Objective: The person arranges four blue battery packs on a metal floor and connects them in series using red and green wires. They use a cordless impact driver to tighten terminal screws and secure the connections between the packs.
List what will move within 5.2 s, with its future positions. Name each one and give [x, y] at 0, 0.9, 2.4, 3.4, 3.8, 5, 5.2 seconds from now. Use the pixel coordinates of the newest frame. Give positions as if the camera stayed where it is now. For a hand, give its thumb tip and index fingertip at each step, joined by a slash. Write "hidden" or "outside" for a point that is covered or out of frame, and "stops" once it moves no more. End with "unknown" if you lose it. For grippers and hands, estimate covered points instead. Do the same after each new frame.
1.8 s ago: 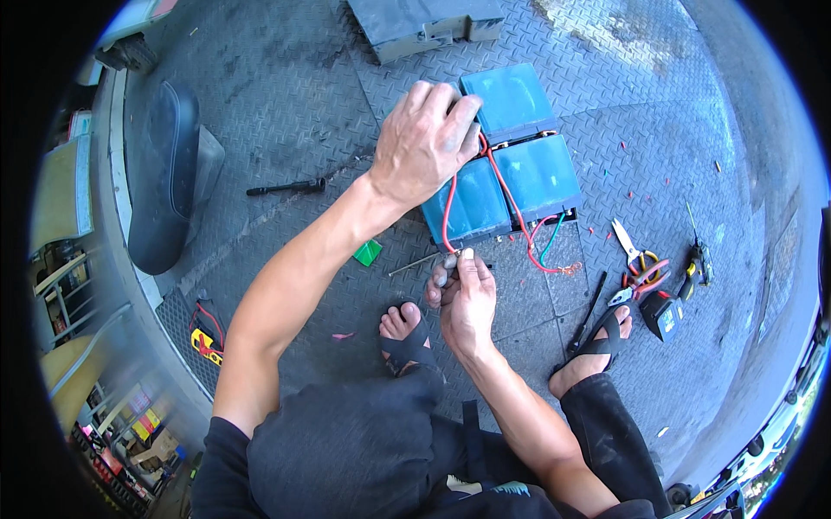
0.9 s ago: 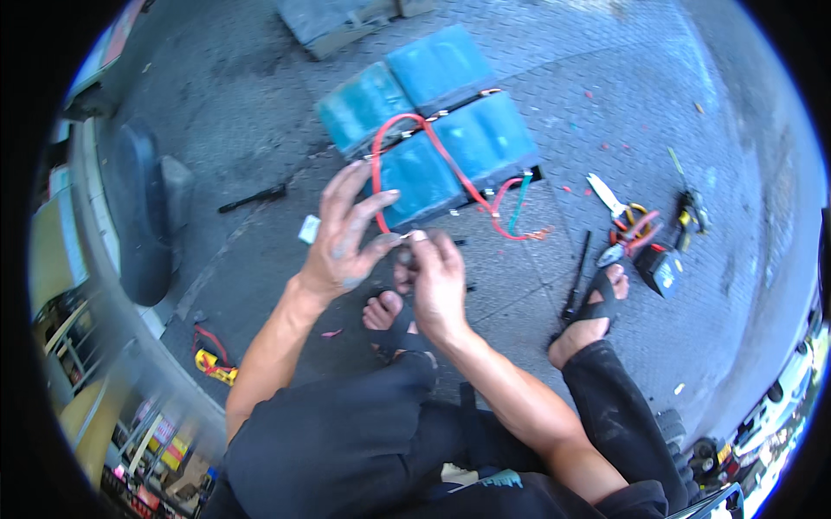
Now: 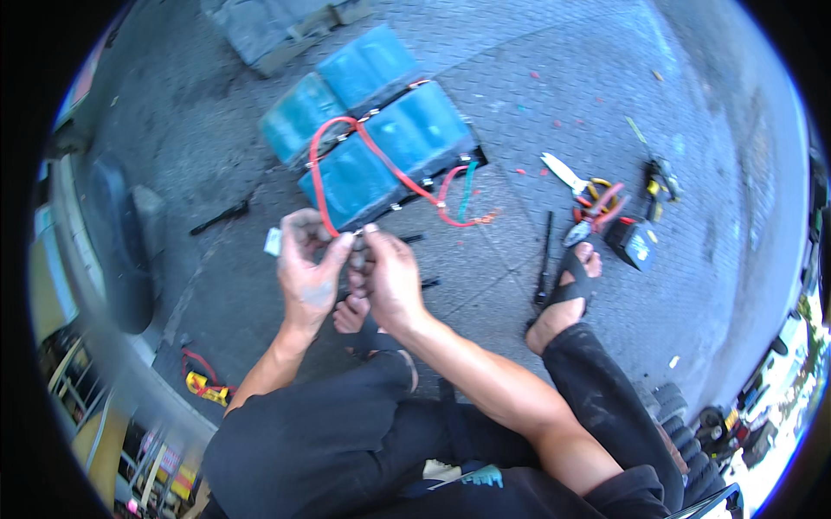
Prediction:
cordless impact driver: [651, 210] [651, 205] [465, 346] [466, 346] [496, 319] stops
left hand: [345, 238]/[322, 216] [344, 237]/[336, 228] [365, 247]/[354, 145] [367, 238]/[354, 145] [372, 243]/[357, 143] stops
right hand: [368, 228]/[358, 250] [656, 198]/[653, 208] [448, 356]/[454, 332] [468, 357]/[451, 326] [498, 332]/[482, 305] [503, 322]/[481, 292] [500, 322]/[481, 296]

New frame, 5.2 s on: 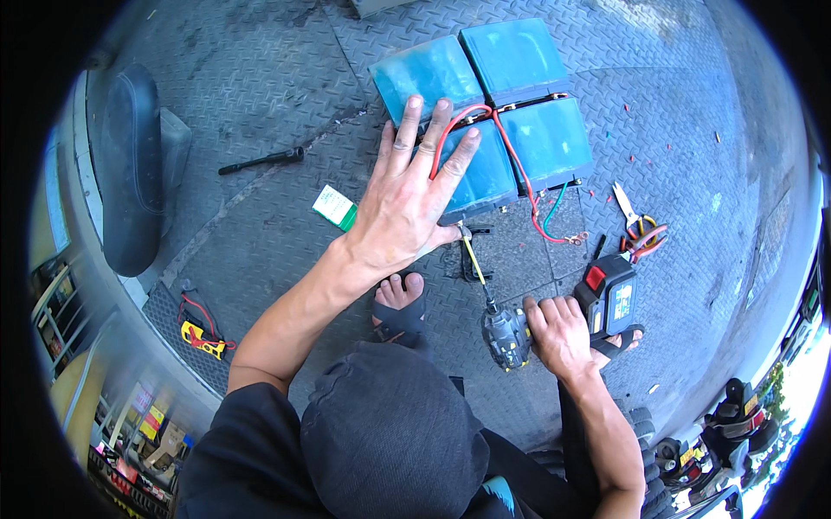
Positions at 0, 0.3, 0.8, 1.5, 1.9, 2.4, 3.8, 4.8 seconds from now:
cordless impact driver: [545, 324] [544, 325] [546, 323] [543, 330] [621, 369] [601, 329] [619, 331] [619, 331]
long red jumper wire: [484, 106] [483, 107] [484, 107] [486, 107] [486, 109] [486, 109] [476, 100] [467, 96]
left hand: [447, 232]/[482, 131] [450, 231]/[482, 130] [452, 230]/[483, 129] [452, 231]/[481, 129] [458, 234]/[477, 135] [426, 201]/[431, 142] [497, 215]/[488, 208] [481, 212]/[482, 199]
right hand: [539, 327]/[530, 300] [537, 327]/[529, 302] [536, 321]/[533, 306] [535, 327]/[532, 293] [612, 367]/[616, 336] [597, 332]/[612, 316] [519, 244]/[520, 229] [494, 204]/[487, 201]

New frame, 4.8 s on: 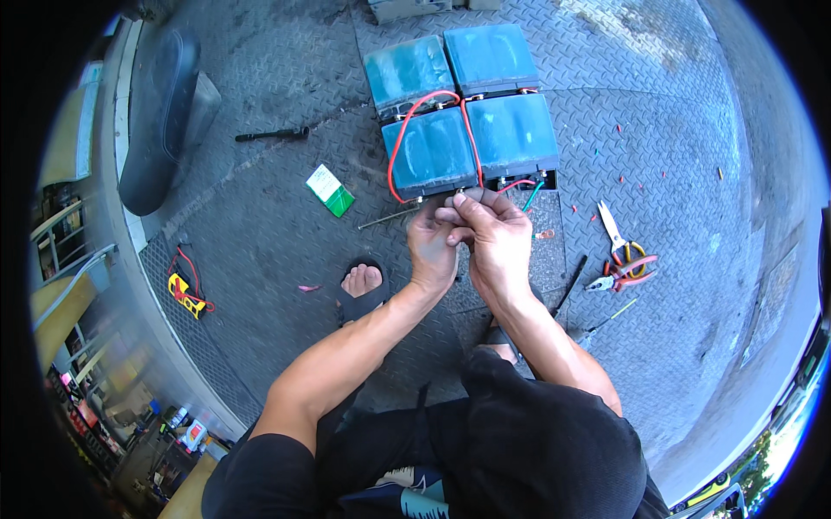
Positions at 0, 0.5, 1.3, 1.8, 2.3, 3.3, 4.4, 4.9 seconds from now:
left hand: [457, 209]/[459, 196] [459, 204]/[465, 193] [459, 205]/[462, 192] [459, 202]/[459, 197] [453, 194]/[456, 195] [454, 208]/[463, 206] [446, 214]/[459, 214] [446, 198]/[463, 159]
right hand: [463, 194]/[458, 193] [464, 201]/[466, 195] [466, 204]/[468, 199] [464, 195]/[463, 196] [461, 195]/[460, 199] [471, 191]/[456, 199] [472, 193]/[459, 207] [486, 208]/[492, 219]

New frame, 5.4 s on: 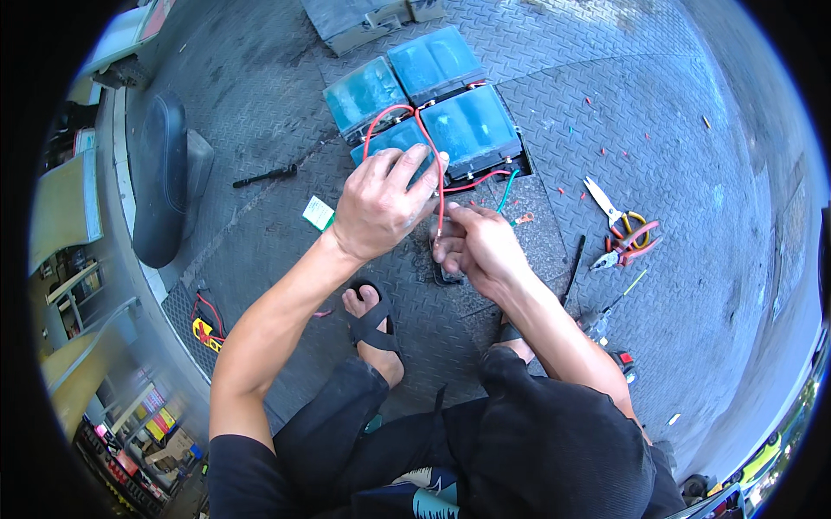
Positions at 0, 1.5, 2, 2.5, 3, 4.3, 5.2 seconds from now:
cordless impact driver: [606, 343] [606, 343] [599, 352] [562, 322] [527, 311] [524, 297] [573, 302]
left hand: [430, 194]/[441, 160] [437, 188]/[434, 153] [417, 241]/[425, 199] [477, 248]/[495, 244] [467, 229]/[480, 235] [505, 253]/[503, 264] [535, 286]/[535, 285]
right hand: [451, 199]/[436, 214] [546, 298]/[537, 277] [581, 361]/[606, 333] [559, 332]/[544, 301] [544, 326]/[527, 291] [545, 319]/[523, 280] [590, 312]/[579, 272]

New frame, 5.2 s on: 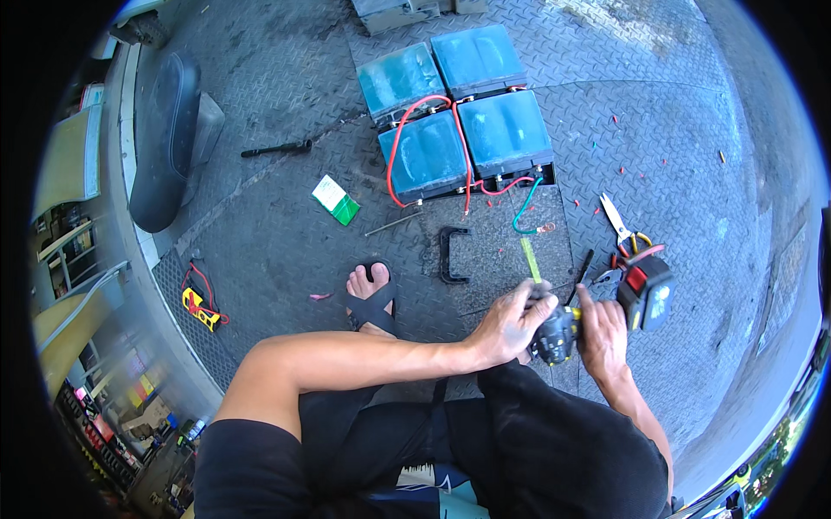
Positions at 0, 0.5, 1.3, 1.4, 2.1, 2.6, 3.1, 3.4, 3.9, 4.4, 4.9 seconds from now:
cordless impact driver: [591, 318] [612, 354] [605, 351] [606, 351] [606, 352] [609, 352] [642, 354] stops
left hand: [543, 294]/[542, 293] [437, 271]/[430, 207] [418, 176]/[394, 123] [405, 173]/[376, 129] [475, 100]/[504, 87] [459, 156]/[488, 145] [454, 185]/[461, 179] [493, 151]/[502, 144] [511, 139]/[513, 129] [512, 146]/[519, 140] [527, 144]/[537, 134]
right hand: [588, 325]/[584, 285] [602, 356]/[627, 332] [592, 347]/[624, 330] [590, 346]/[623, 330] [589, 347]/[622, 332] [588, 348]/[621, 331] [600, 327]/[626, 303] [538, 233]/[556, 200] [565, 165]/[563, 159] [541, 178]/[535, 174] [543, 173]/[535, 164]

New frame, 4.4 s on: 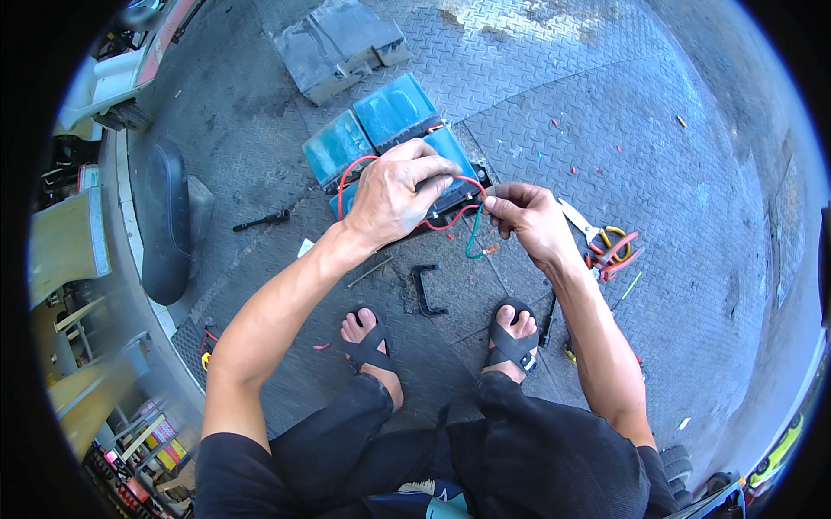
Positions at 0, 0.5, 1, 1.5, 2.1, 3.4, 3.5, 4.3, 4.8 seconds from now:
long red jumper wire: [378, 158] [380, 159] [381, 159] [380, 160] [378, 158] [371, 157] [371, 157] [370, 157] [352, 248]
left hand: [444, 181]/[450, 174] [458, 175]/[465, 164] [463, 179]/[474, 172] [470, 172]/[478, 166] [473, 165]/[483, 160] [486, 178]/[480, 170] [485, 178]/[478, 170] [484, 181]/[480, 172] [480, 189]/[479, 176]
right hand: [484, 202]/[480, 200] [483, 197]/[476, 191] [489, 195]/[481, 188] [495, 195]/[486, 194] [474, 190]/[463, 205] [464, 198]/[468, 202] [464, 200]/[472, 201] [475, 201]/[481, 202] [473, 202]/[480, 202]

